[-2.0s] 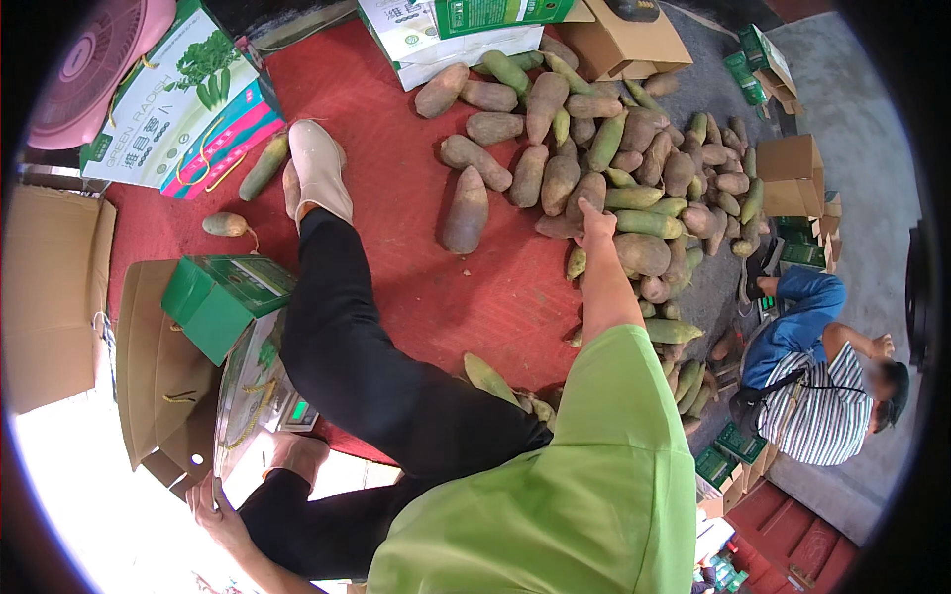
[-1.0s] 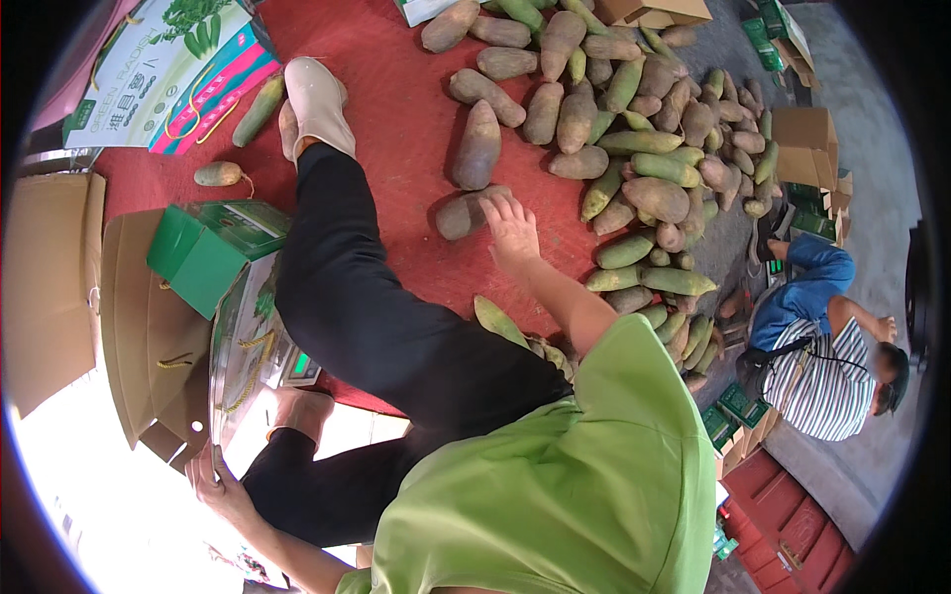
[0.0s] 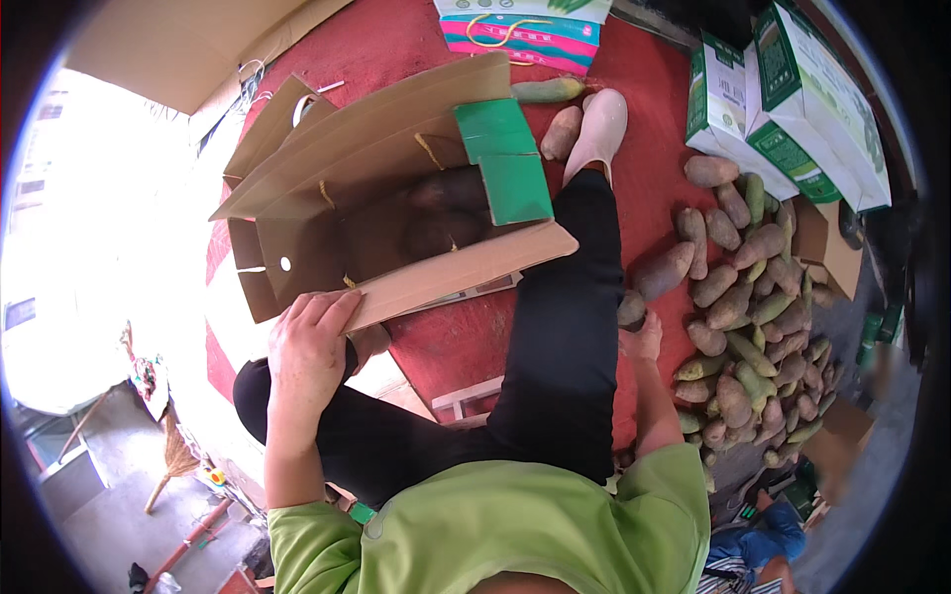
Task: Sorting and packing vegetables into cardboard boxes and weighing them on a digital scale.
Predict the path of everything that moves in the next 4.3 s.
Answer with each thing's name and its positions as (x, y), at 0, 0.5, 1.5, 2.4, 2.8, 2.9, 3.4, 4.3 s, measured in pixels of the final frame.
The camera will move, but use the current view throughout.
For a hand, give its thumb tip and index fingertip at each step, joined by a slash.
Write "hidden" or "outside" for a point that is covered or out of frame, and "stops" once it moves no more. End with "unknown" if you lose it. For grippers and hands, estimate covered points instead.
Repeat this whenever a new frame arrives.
green and white cardboard radish box with yellow handles: (394, 208) (372, 207) (397, 201) (380, 193) (377, 195) (375, 199) (378, 202) (395, 212)
brownish oblong radish: (632, 309) (669, 171) hidden hidden hidden hidden hidden hidden
plump brown tapered radish: (733, 401) (733, 401) (733, 401) (730, 393) (686, 387) (659, 382) (554, 302) hidden
left hand: (333, 325)/(347, 295) (346, 321)/(358, 296) (315, 286)/(318, 271) (290, 276)/(282, 263) (293, 280)/(285, 264) (293, 280)/(287, 262) (293, 289)/(292, 271) (330, 327)/(341, 299)
right hand: (618, 331)/(645, 303) (632, 247)/(697, 141) (657, 295)/(664, 282) (719, 410)/(747, 397) (652, 417)/(665, 404) (640, 410)/(654, 398) (592, 358)/(615, 336) (543, 257)/(560, 251)

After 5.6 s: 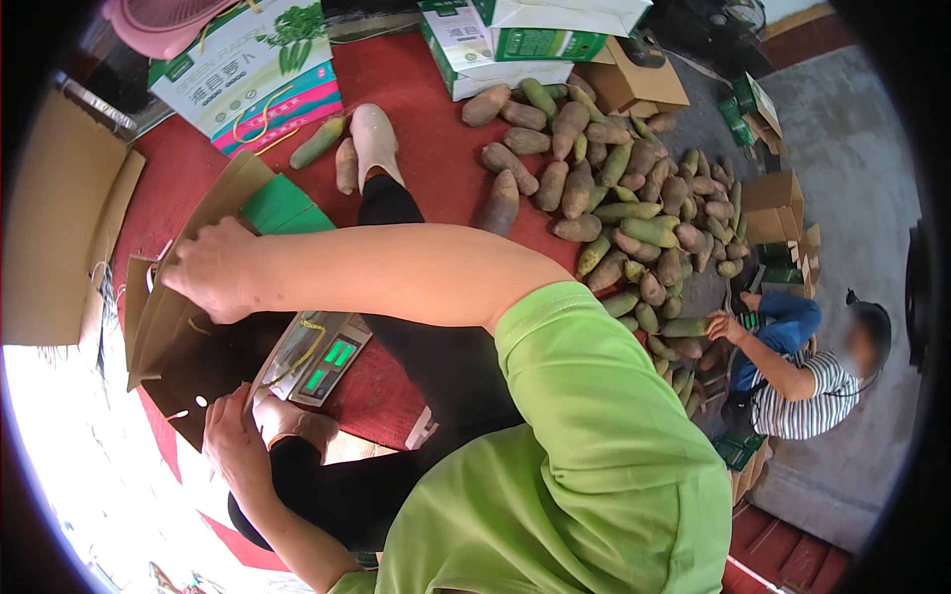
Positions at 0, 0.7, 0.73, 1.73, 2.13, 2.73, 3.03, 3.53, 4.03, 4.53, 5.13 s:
green and white cardboard radish box with yellow handles: (223, 319) (252, 301) (253, 301) (244, 302) (242, 301) (232, 290) (215, 317) (205, 352) (236, 304) (250, 311) (234, 308)
brown oval radish: (576, 227) (576, 227) (576, 227) (567, 236) (542, 255) (524, 258) (475, 181) (202, 305) hidden hidden hidden
left hand: (244, 407)/(243, 389) (211, 415)/(201, 396) (204, 417)/(194, 397) (176, 436)/(175, 414) (176, 436)/(178, 415) (251, 419)/(232, 411) (261, 419)/(243, 410) (261, 422)/(245, 412) (231, 425)/(223, 408) (181, 430)/(178, 412) (165, 430)/(164, 416)
right hand: (220, 304)/(196, 280) (524, 276)/(525, 270) (529, 275)/(531, 268) (576, 258)/(593, 237) (540, 283)/(567, 260) (519, 260)/(535, 252) (482, 204)/(491, 167) (248, 316)/(202, 254) (435, 204)/(431, 182) (548, 381)/(548, 376) (580, 392)/(578, 374)

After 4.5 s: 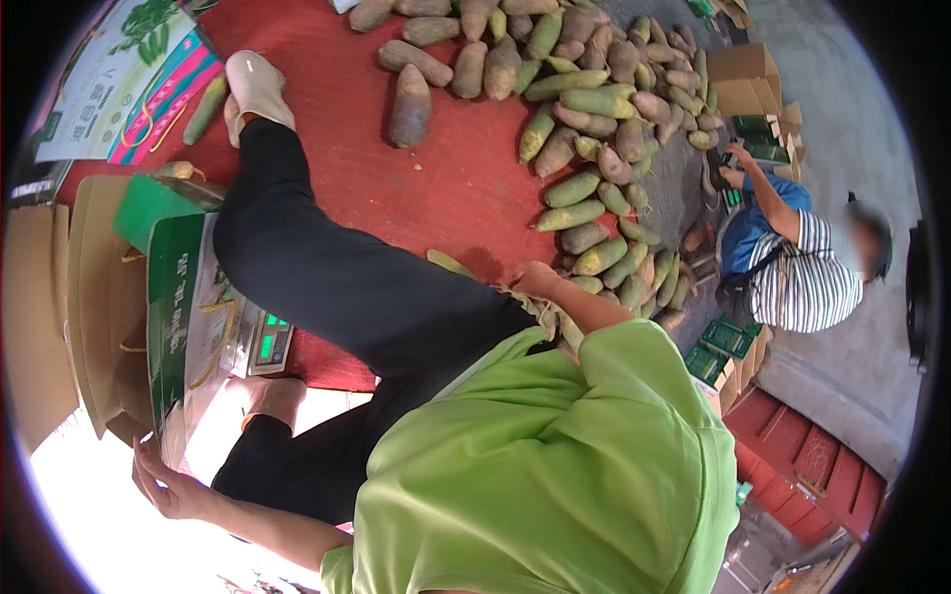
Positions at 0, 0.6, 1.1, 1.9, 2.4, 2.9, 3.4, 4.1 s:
green and white cardboard radish box with yellow handles: (161, 312) (152, 313) (159, 307) (155, 312) (131, 332) (124, 356) (138, 352) (138, 355)
long green radish: hidden hidden hidden (473, 179) (477, 182) (415, 87) (74, 338) (139, 365)
left hand: (141, 453)/(136, 437) (132, 459)/(131, 444) (136, 463)/(135, 449) (149, 469)/(141, 453) (188, 424)/(166, 413) (185, 422)/(164, 413) (173, 417)/(157, 408) (164, 425)/(146, 420)
right hand: (513, 286)/(513, 281) (552, 294)/(548, 273) (564, 309)/(548, 292) (483, 174)/(493, 148) (488, 187)/(489, 156) (443, 89)/(453, 43) (60, 288)/(31, 228) (134, 173)/(131, 134)

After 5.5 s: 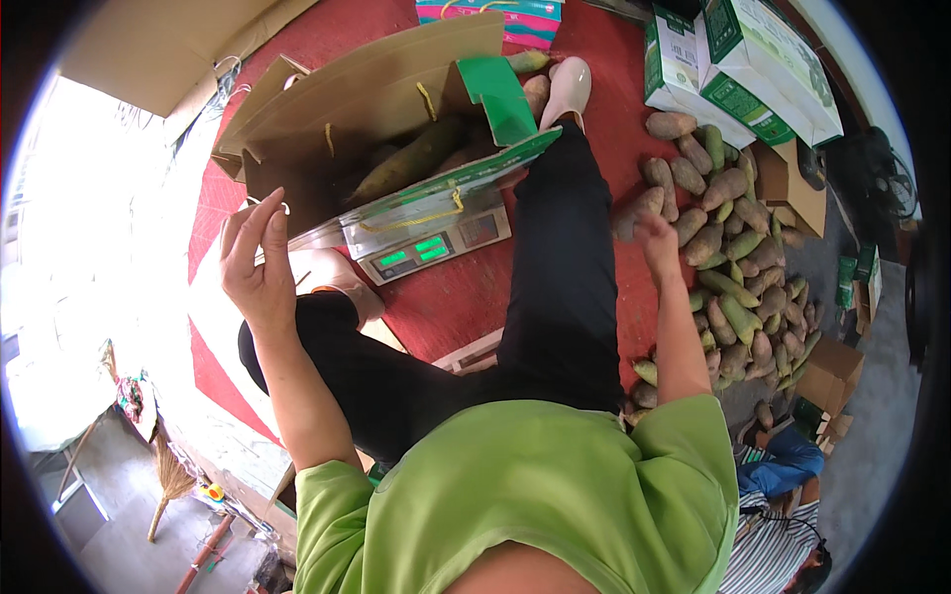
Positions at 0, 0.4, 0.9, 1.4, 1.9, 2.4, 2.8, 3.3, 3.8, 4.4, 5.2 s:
green and white cardboard radish box with yellow handles: (394, 148) (381, 139) (392, 128) (232, 240) (211, 421) (278, 435) (274, 423) (310, 388) (310, 394) (331, 390) (321, 401)
left hand: (289, 208)/(284, 190) (335, 233)/(331, 216) (366, 205)/(367, 207) (217, 317)/(218, 314) (232, 468)/(233, 466) (270, 490)/(266, 486) (255, 387)/(248, 376) (289, 365)/(276, 363) (298, 374)/(298, 380) (326, 381)/(310, 367) (241, 251)/(235, 234)
right hand: (639, 227)/(642, 214) (564, 37)/(563, 12) (493, 12)/(493, 4) (212, 67)/(214, 55) (198, 333)/(194, 325) (228, 364)/(230, 357) (268, 202)/(269, 196) (641, 160)/(641, 155) (638, 263)/(637, 258) (622, 267)/(618, 265) (628, 234)/(628, 232)

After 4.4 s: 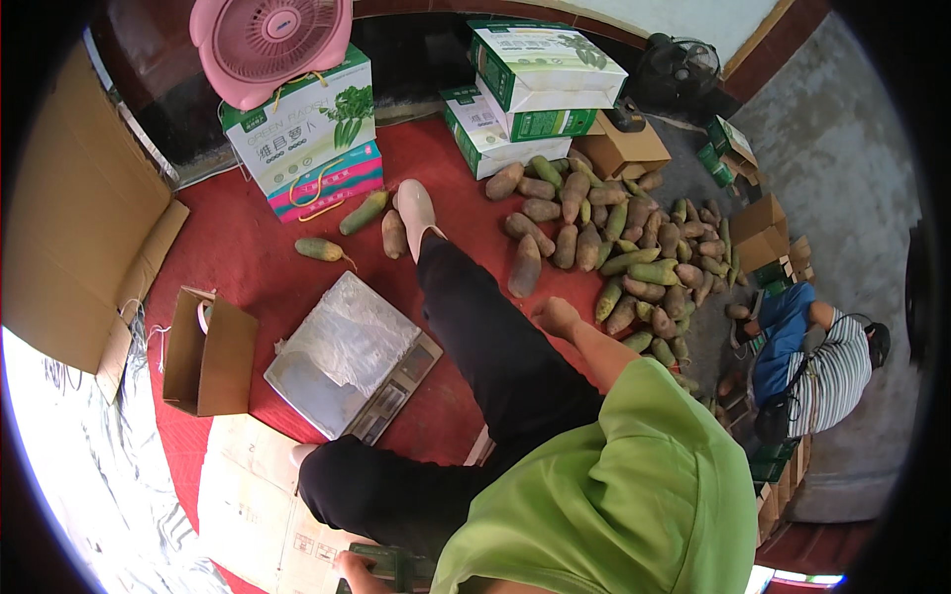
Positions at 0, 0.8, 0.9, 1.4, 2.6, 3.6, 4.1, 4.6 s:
green and white cardboard radish box with yellow handles: (383, 569) outside stops
green and white cardboard radish box with yellow handles: (547, 67) (547, 67) (547, 67) (547, 63) (547, 61) (548, 212) (574, 194) (564, 188)
left hand: (374, 562)/(352, 559) (241, 477)/(227, 465) (251, 450)/(234, 427) (363, 373)/(355, 351) (374, 380)/(364, 357) (368, 381)/(361, 359) stops
right hand: (536, 316)/(533, 317) (524, 290)/(523, 288) (514, 258)/(513, 254) (508, 99)/(503, 88) (530, 161)/(536, 128) (574, 254)/(574, 251) (622, 198)/(621, 197) (600, 127)/(604, 129)

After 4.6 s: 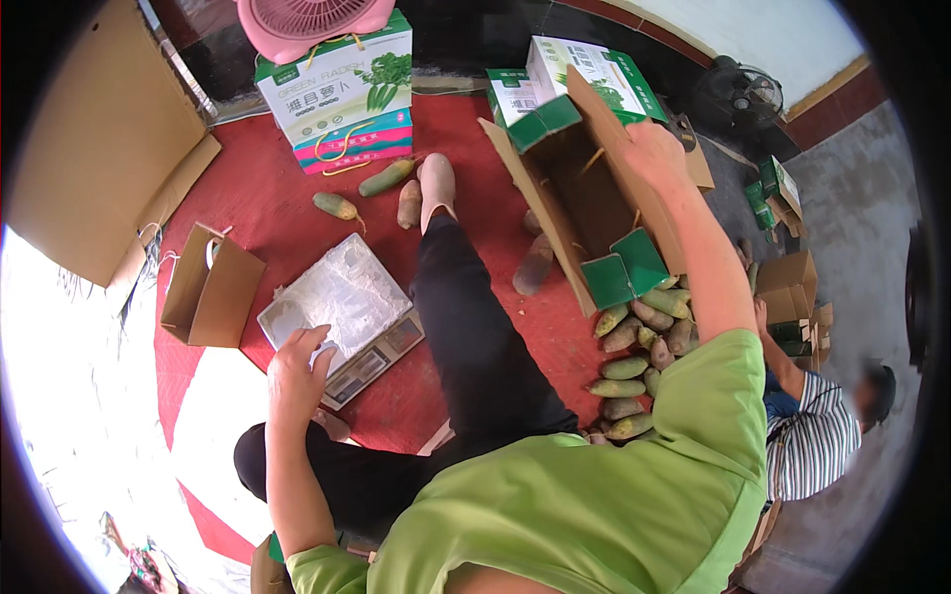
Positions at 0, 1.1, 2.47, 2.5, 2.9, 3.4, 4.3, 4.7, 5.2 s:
green and white cardboard radish box with yellow handles: (587, 193) (272, 319) (337, 310) (335, 310) (334, 289) (308, 299) (285, 310) (307, 309) (327, 297)
stubby brown-green radish: hidden hidden (592, 450) (591, 451) (581, 446) (606, 268) hidden hidden hidden
left hand: (330, 351)/(327, 330) (179, 387)/(175, 370) (246, 371)/(236, 360) (245, 372)/(235, 362) (262, 385)/(260, 365) (276, 387)/(283, 361) (275, 382)/(282, 360) (271, 380)/(275, 357) (263, 384)/(270, 358)
right hand: (629, 140)/(635, 143) (250, 257)/(246, 255) (579, 475)/(588, 459) (576, 475)/(585, 458) (582, 460)/(592, 445) (620, 275)/(629, 247) (299, 326)/(280, 302) (533, 252)/(529, 233) (569, 449)/(576, 432)

